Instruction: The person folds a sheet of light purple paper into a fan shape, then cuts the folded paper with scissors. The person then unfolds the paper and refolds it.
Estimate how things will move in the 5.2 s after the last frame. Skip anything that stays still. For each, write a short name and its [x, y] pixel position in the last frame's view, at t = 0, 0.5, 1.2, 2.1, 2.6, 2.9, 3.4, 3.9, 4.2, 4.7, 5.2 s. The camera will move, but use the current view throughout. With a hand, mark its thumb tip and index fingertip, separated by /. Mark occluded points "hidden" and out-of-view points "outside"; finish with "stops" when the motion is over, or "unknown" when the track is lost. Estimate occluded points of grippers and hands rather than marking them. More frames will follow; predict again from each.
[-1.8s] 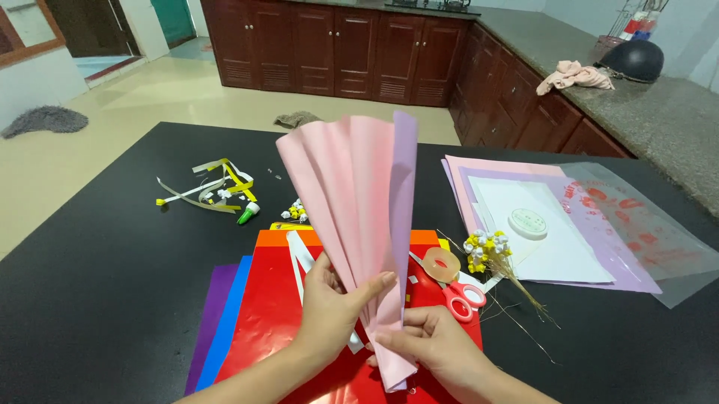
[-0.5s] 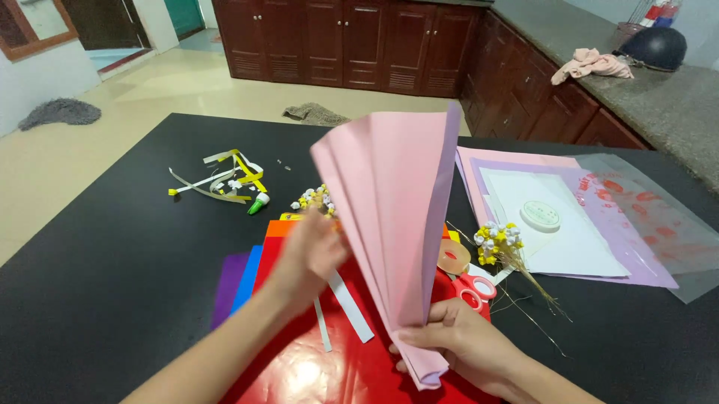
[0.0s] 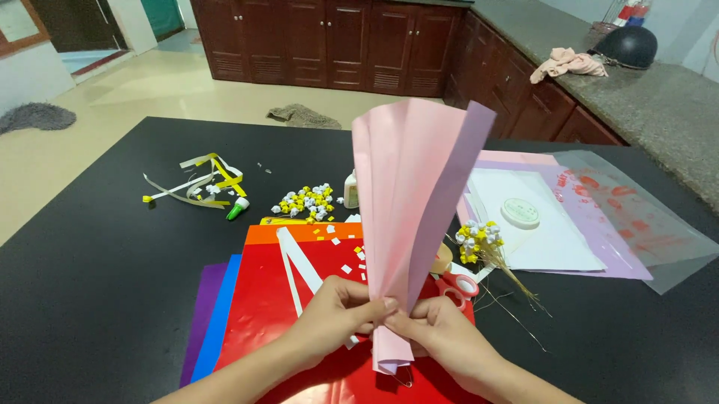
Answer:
pink and light purple paper sheet: [407, 213] [400, 249] [387, 258] [380, 271] [380, 272] [384, 240] [384, 256] [385, 260] [393, 243] [416, 226] [388, 191]
yellow and white paper star bouquet: [484, 247] [484, 247] [484, 247] [484, 247] [484, 247] [484, 247] [484, 247] [484, 247] [484, 247] [482, 247] [445, 221]
left hand: [395, 301]/[392, 323] [357, 310]/[343, 313] [352, 321]/[342, 289] [353, 322]/[339, 282] [356, 314]/[340, 283] [351, 314]/[368, 290] [366, 320]/[340, 306] [362, 337]/[351, 305] [367, 314]/[348, 299] [377, 317]/[391, 284] [372, 295]/[377, 248]
right hand: [386, 313]/[398, 344] [323, 360]/[317, 299] [347, 323]/[330, 265] [349, 236]/[374, 248] [345, 237]/[332, 221] [329, 334]/[312, 268] [348, 337]/[334, 281] [344, 332]/[334, 278] [454, 233]/[452, 211] [501, 281]/[510, 285] [421, 271]/[408, 274]

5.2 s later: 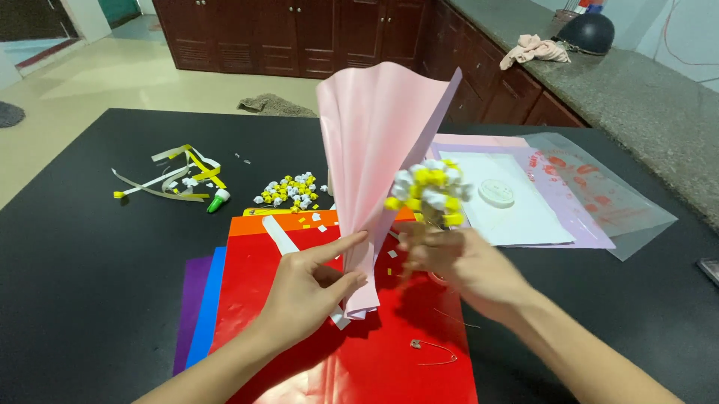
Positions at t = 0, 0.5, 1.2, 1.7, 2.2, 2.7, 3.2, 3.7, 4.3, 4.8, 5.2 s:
pink and light purple paper sheet: [373, 174] [386, 160] [317, 139] [315, 111] [380, 102] [349, 145] [336, 175] [345, 197] [365, 266] [370, 228] [417, 212]
yellow and white paper star bouquet: [430, 200] [376, 205] [373, 289] [356, 294] stops
left hand: [362, 277]/[365, 231] [365, 283]/[369, 248] [323, 237]/[322, 194] [306, 228]/[316, 191] [315, 234]/[335, 204] [329, 232]/[292, 165] [329, 236]/[315, 177] [267, 175]/[269, 156] [279, 227]/[286, 213] [239, 207]/[253, 184] [301, 251]/[342, 245]
right hand: [408, 250]/[397, 254] [373, 251]/[362, 262] [405, 295]/[397, 289] [387, 264]/[383, 232] [324, 221]/[319, 191] [322, 232]/[319, 224] [310, 257]/[311, 237] [399, 206]/[395, 205] [441, 234]/[429, 233] [546, 176]/[477, 176] [476, 189]/[433, 187]

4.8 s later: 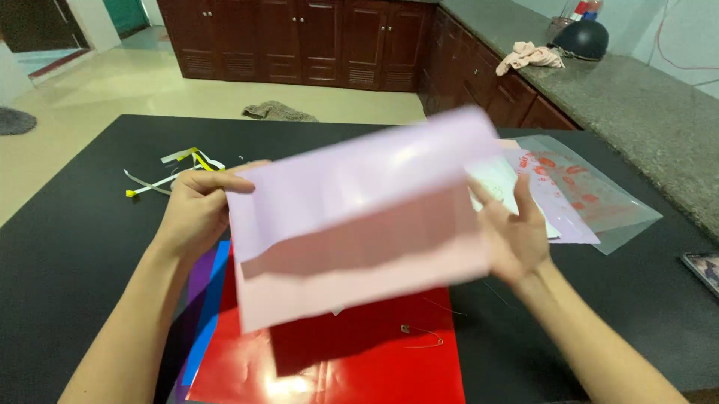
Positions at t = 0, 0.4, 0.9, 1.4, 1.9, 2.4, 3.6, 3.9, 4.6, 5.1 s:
pink and light purple paper sheet: [362, 219] [403, 204] [410, 175] [345, 267] [347, 270] [336, 273] [374, 221] [397, 203] [319, 262] [337, 251]
left hand: [243, 201]/[256, 180] [298, 239]/[335, 232] [331, 271]/[356, 275] [329, 219]/[328, 204] [306, 197]/[316, 206] [274, 184]/[283, 177] [319, 214]/[325, 205] [308, 206]/[313, 234] [232, 181]/[236, 175] [150, 144]/[241, 136]
right hand: [519, 171]/[459, 172] [455, 182]/[420, 183] [415, 173]/[414, 156] [350, 267]/[345, 242] [361, 246]/[352, 232] [350, 253]/[369, 275] [405, 204]/[392, 220] [424, 195]/[419, 207] [543, 152]/[456, 111] [356, 225]/[347, 231]

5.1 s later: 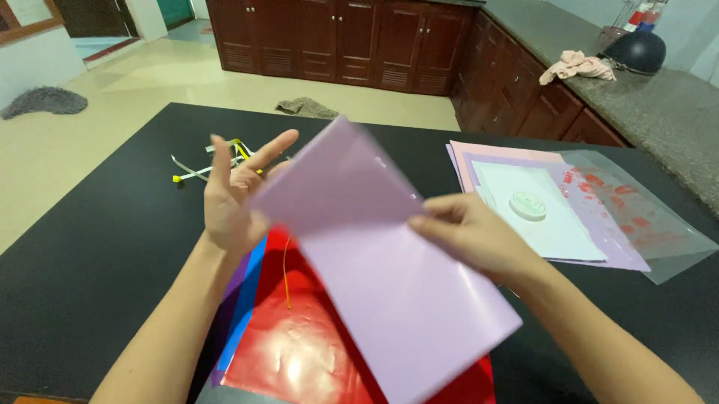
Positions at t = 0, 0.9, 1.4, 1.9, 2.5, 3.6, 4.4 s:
pink and light purple paper sheet: [382, 258] [335, 177] [328, 173] [327, 174] [323, 171] [311, 170] [323, 174]
red-handled scissors: hidden [454, 269] [517, 307] [433, 350] [415, 352] hidden [406, 361]
left hand: [213, 137]/[294, 134] [315, 179]/[325, 185] [309, 183]/[320, 183] [314, 185]/[330, 182] [313, 185]/[330, 179] [307, 181]/[318, 165] [316, 189]/[333, 181]
right hand: [404, 233]/[393, 238] [464, 278]/[460, 254] [501, 328]/[480, 307] [415, 367]/[390, 378] [393, 361]/[377, 363] unknown

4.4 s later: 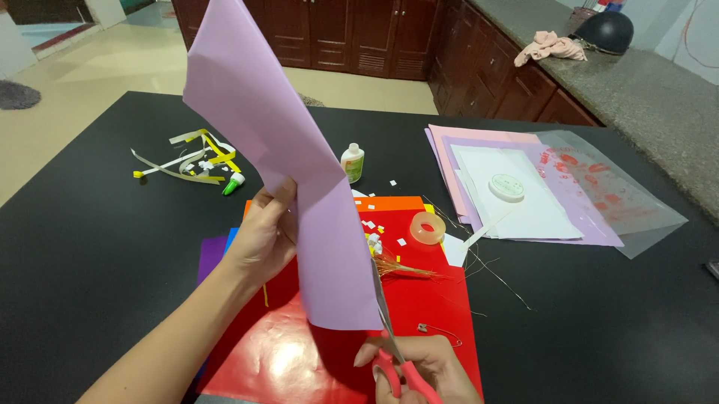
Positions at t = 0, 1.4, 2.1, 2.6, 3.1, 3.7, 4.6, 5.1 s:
pink and light purple paper sheet: [298, 163] [309, 177] [298, 238] [309, 248] [360, 292] [367, 283] [354, 297] [335, 300]
red-handled scissors: [393, 353] [397, 344] [387, 354] [391, 359] [429, 370] [496, 316] [505, 311] [494, 315]
left hand: [292, 179]/[310, 169] [302, 186]/[323, 174] [235, 160]/[252, 143] [262, 172]/[271, 147] [383, 299]/[395, 272] [430, 263]/[431, 263] [427, 278]/[387, 277] [417, 276]/[378, 273]
right hand: [372, 387]/[360, 373] [383, 373]/[363, 357] [385, 387]/[377, 368] [416, 393]/[403, 366] [438, 392]/[411, 381] [515, 349]/[443, 335] [530, 352]/[474, 344] [515, 369]/[476, 344]

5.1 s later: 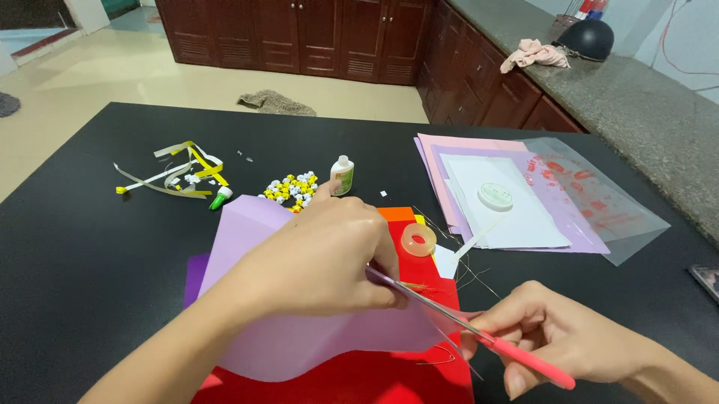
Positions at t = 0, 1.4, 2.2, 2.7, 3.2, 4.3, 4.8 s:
pink and light purple paper sheet: [315, 325] [395, 319] [393, 325] [384, 325] [386, 320] [390, 331] [382, 325]
red-handled scissors: [477, 333] [493, 340] [485, 335] [479, 335] [483, 331] [469, 345] [480, 333]
left hand: [399, 297]/[359, 295] [381, 289]/[367, 299] [384, 298]/[370, 301] [388, 314]/[357, 295] [364, 277]/[349, 285] [374, 303]/[365, 308] [354, 269]/[344, 273]
right hand: [498, 390]/[461, 363] [513, 380]/[472, 387] [524, 371]/[468, 390] [516, 371]/[438, 371] [516, 364]/[446, 371] [495, 385]/[437, 384] [504, 368]/[439, 371]

